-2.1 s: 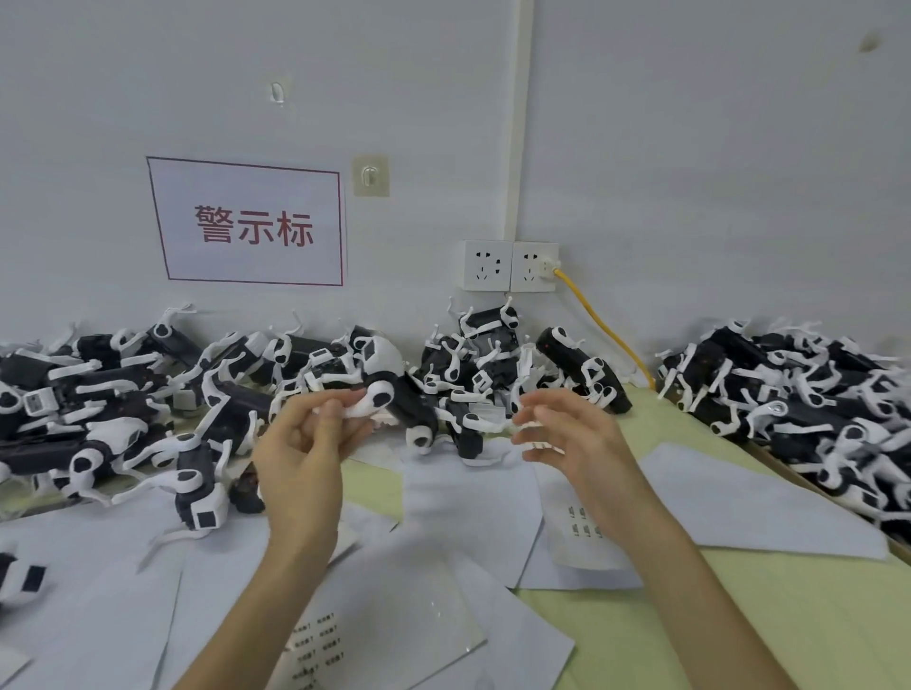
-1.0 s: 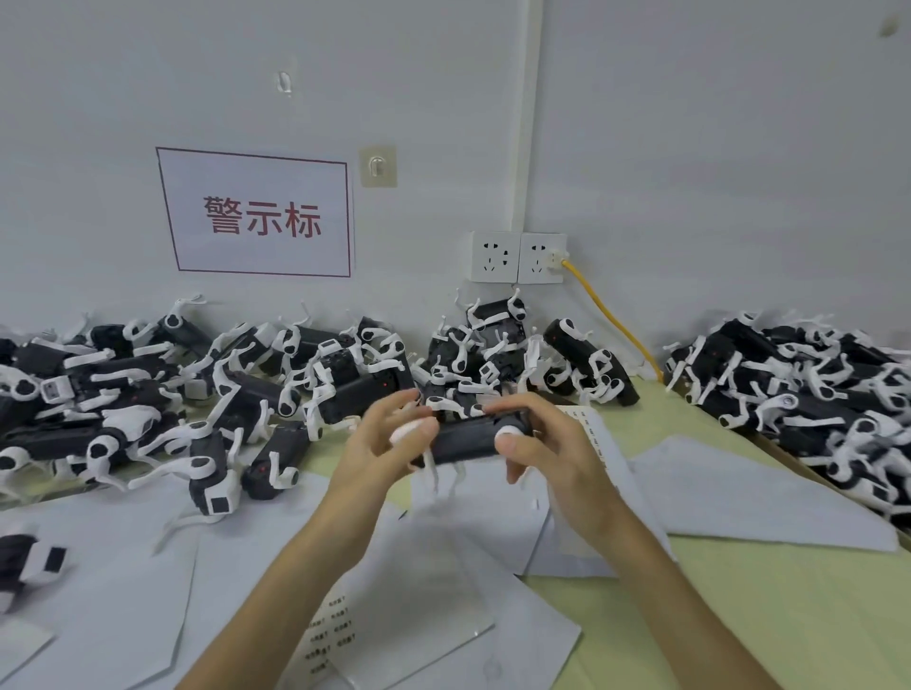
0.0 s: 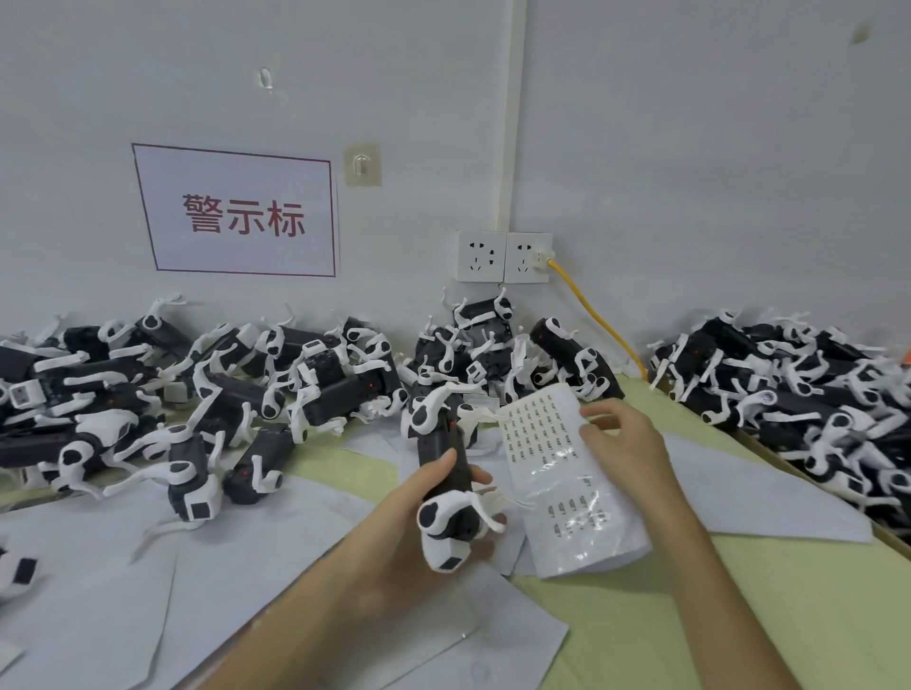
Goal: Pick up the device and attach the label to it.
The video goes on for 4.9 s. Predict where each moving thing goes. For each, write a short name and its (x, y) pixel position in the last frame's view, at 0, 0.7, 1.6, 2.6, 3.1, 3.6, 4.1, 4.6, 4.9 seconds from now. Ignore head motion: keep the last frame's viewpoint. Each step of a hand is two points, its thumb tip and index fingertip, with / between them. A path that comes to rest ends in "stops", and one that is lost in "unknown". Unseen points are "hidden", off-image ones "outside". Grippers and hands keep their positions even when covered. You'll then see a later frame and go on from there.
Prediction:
black and white robot dog toy: (446, 477) (456, 481) (436, 468) (440, 476) (437, 474) (404, 452) (399, 443) (432, 466) (436, 468)
white sheet of small labels: (565, 479) (526, 467) (507, 464) (516, 472) (507, 473) (506, 481) (490, 483) (514, 471) (519, 472)
left hand: (474, 454)/(496, 487) (488, 483)/(512, 488) (460, 464)/(491, 460) (464, 466)/(492, 462) (457, 463)/(486, 462) (449, 453)/(457, 437) (430, 432)/(455, 424) (467, 467)/(477, 452) (472, 473)/(479, 451)
right hand: (587, 427)/(579, 411) (557, 416)/(558, 405) (494, 484)/(498, 470) (496, 477)/(495, 478) (492, 475)/(488, 470) (512, 426)/(495, 404) (497, 437)/(475, 411) (493, 443)/(492, 433) (492, 449)/(499, 449)

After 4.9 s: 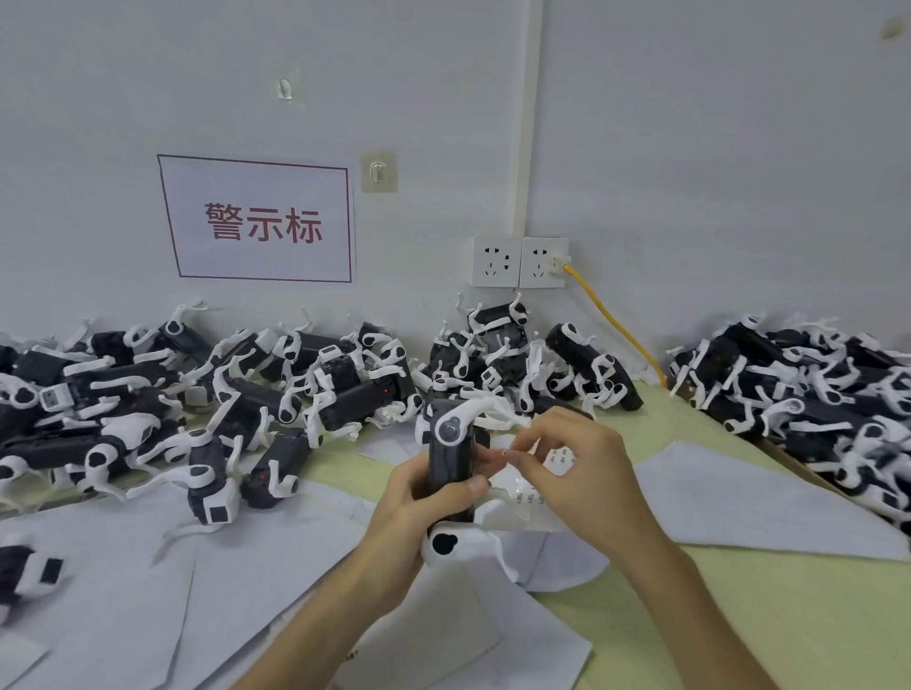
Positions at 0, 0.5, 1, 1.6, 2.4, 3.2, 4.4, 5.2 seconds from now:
black and white robot dog toy: (451, 477) (453, 469) (447, 474) (458, 471) (459, 473) (474, 483) (488, 503) outside
white sheet of small labels: (538, 487) (540, 493) (533, 499) (534, 492) (529, 490) (537, 479) (574, 502) (587, 497)
left hand: (487, 482)/(495, 459) (494, 473)/(493, 456) (478, 475)/(468, 469) (486, 478)/(475, 453) (489, 486)/(472, 464) (502, 510)/(501, 470) (426, 437)/(469, 488) (454, 503)/(448, 465)
right hand: (508, 457)/(514, 458) (500, 460)/(508, 469) (492, 446)/(500, 448) (474, 455)/(471, 456) (477, 456)/(482, 469) (479, 463)/(500, 486) (529, 497)/(515, 468) (621, 449)/(603, 448)

